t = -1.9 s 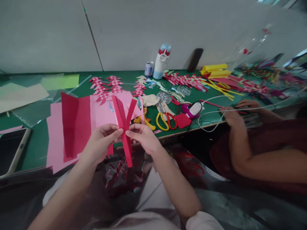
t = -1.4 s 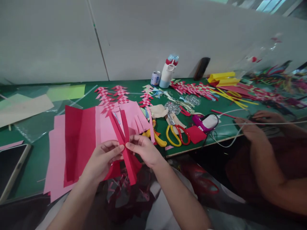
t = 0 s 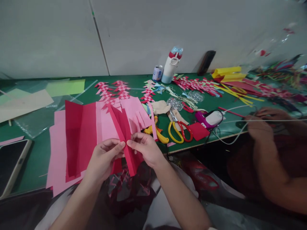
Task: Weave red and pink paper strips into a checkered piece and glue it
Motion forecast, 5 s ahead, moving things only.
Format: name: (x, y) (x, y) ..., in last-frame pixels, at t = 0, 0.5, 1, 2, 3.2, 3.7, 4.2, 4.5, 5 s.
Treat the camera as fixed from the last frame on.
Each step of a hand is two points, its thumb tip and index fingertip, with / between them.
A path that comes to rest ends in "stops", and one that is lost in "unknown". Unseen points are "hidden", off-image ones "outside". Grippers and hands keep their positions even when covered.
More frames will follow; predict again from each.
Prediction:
folded red paper sheet: (122, 135) (122, 133) (126, 129) (121, 129) (118, 125) (120, 124) (118, 124) (120, 119) (116, 122)
narrow red paper strip: (127, 127) (129, 132) (129, 132) (128, 131) (129, 134) (128, 132) (127, 133) (129, 130) (128, 131)

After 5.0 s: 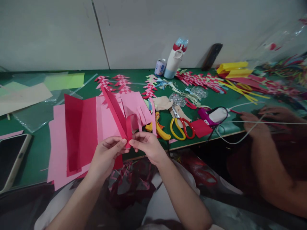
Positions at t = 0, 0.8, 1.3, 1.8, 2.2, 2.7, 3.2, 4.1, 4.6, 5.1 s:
folded red paper sheet: (117, 117) (118, 117) (117, 117) (110, 116) (86, 112) (83, 133) (106, 141) (117, 177) (105, 185) (118, 174)
narrow red paper strip: (129, 127) (128, 129) (129, 125) (137, 126) (131, 101) (140, 108) (145, 117) stops
left hand: (128, 141)/(125, 140) (128, 140)/(124, 140) (127, 140)/(125, 140) (113, 135)/(110, 135) (92, 148)/(89, 146) (89, 171)/(88, 165) (111, 176)/(109, 173) (116, 139)/(116, 124) (114, 139)/(113, 141) (120, 137)/(120, 139)
right hand: (127, 143)/(131, 140) (128, 143)/(131, 140) (127, 143)/(131, 142) (139, 135)/(143, 134) (130, 98)/(131, 98) (137, 102)/(138, 103) (142, 140)/(145, 143) (124, 150)/(126, 150) (114, 136)/(115, 133) (118, 135)/(120, 133)

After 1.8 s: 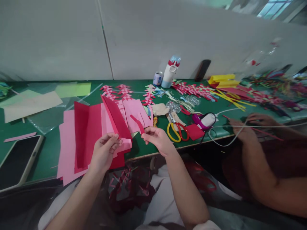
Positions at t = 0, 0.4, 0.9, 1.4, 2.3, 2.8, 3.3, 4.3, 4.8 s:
folded red paper sheet: (116, 119) (99, 115) (96, 132) (115, 138) (122, 168) (112, 175) (123, 167) (126, 174) (132, 174)
narrow red paper strip: (139, 126) (135, 106) (142, 112) (145, 120) stops
left hand: (119, 135)/(116, 136) (103, 144)/(99, 143) (100, 162)/(98, 159) (118, 166)/(115, 166) (123, 136)/(122, 125) (120, 138)/(119, 140) (125, 136)/(124, 139) (126, 137)/(125, 137) (126, 136)/(122, 135)
right hand: (140, 135)/(143, 135) (133, 104)/(134, 105) (138, 108)/(139, 109) (142, 140)/(145, 143) (128, 146)/(130, 147) (120, 135)/(120, 133) (124, 134)/(125, 133) stops

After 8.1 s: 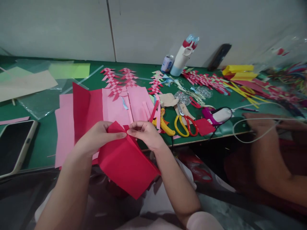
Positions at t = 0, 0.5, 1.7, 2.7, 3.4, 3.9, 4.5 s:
folded red paper sheet: (127, 160) (117, 158) (101, 153) (103, 153) (101, 152) (100, 150) (100, 147)
left hand: (124, 135)/(123, 134) (116, 131)/(111, 132) (100, 130)/(103, 127) (98, 128)/(100, 127) (97, 130)/(99, 127) (96, 130)/(98, 127) (99, 132)/(101, 127)
right hand: (125, 132)/(128, 130) (118, 138)/(122, 133) (99, 130)/(106, 129) (97, 130)/(104, 128) (97, 128)/(103, 127) (96, 129)/(102, 129) (97, 130)/(103, 129)

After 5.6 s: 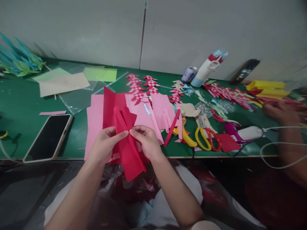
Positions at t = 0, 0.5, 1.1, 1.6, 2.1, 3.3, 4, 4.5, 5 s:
folded red paper sheet: (129, 144) (128, 144) (127, 142) (125, 138) (125, 138) (124, 134) (123, 130) stops

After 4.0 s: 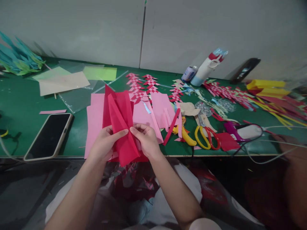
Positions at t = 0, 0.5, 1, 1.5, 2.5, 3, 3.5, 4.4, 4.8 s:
folded red paper sheet: (123, 129) (122, 128) (121, 128) (122, 126) (120, 123) (120, 123) (119, 122) (119, 117) (118, 117)

